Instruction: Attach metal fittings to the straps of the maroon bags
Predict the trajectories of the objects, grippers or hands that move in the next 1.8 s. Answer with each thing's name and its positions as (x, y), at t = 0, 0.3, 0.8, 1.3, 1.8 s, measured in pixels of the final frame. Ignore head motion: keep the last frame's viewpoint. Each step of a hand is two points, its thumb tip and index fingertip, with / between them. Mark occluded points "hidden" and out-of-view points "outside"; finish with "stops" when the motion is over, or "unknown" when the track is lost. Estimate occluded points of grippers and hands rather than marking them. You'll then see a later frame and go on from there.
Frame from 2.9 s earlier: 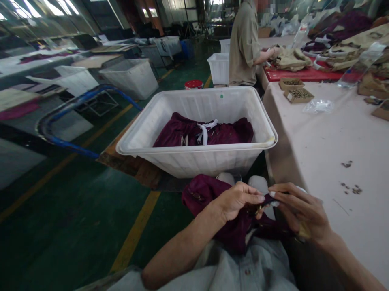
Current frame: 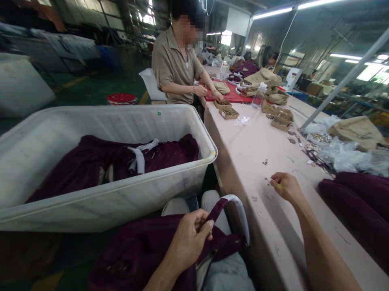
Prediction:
maroon bag with white-wrapped strap: (159, 255) (158, 256) (163, 287) (161, 271) (164, 279)
left hand: (215, 220)/(214, 227) (214, 221)/(212, 229) (212, 242)/(212, 241) (207, 232)/(207, 234) (212, 237)/(214, 234)
right hand: (270, 180)/(270, 183) (267, 179)/(269, 176) (272, 191)/(278, 195) unknown

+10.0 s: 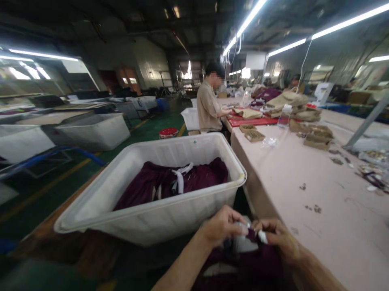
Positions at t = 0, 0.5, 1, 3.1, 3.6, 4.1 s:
maroon bag with white-wrapped strap: (240, 268) (236, 290) (231, 287) hidden hidden (255, 227)
right hand: (261, 238)/(257, 238) (271, 237)/(265, 242) (272, 232)/(269, 239) (291, 184)/(290, 186) (290, 186)/(288, 187) (273, 190)/(273, 194)

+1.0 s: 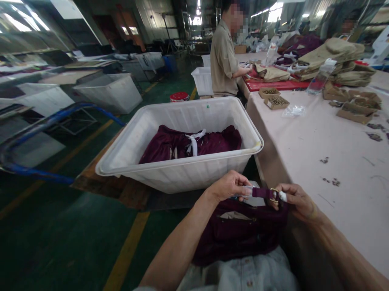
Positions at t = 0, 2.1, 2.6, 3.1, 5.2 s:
maroon bag with white-wrapped strap: (240, 230) hidden hidden (267, 189) (258, 183)
right hand: (285, 196)/(278, 200) (307, 156)/(305, 157) (304, 158)/(302, 158) (289, 159)/(287, 163) unknown

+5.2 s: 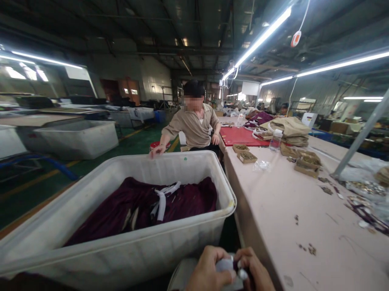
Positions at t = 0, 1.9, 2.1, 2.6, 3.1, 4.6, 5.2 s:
maroon bag with white-wrapped strap: (237, 275) (236, 278) (238, 279) outside outside outside outside
left hand: (231, 276)/(228, 259) (231, 282)/(231, 265) (230, 283)/(230, 267) (233, 278)/(233, 264) (247, 284)/(247, 280) (246, 269)/(242, 283) (242, 270)/(241, 279)

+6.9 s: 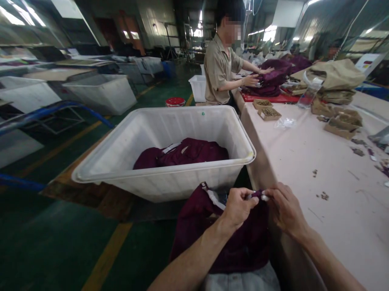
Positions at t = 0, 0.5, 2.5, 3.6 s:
maroon bag with white-wrapped strap: (219, 238) (216, 221) (200, 202) (195, 209)
left hand: (262, 203)/(260, 200) (260, 199)/(258, 199) (250, 204)/(244, 201) (256, 219)/(248, 212)
right hand: (269, 200)/(265, 198) (262, 197)/(258, 196) (257, 205)/(253, 206) (261, 218)/(256, 215)

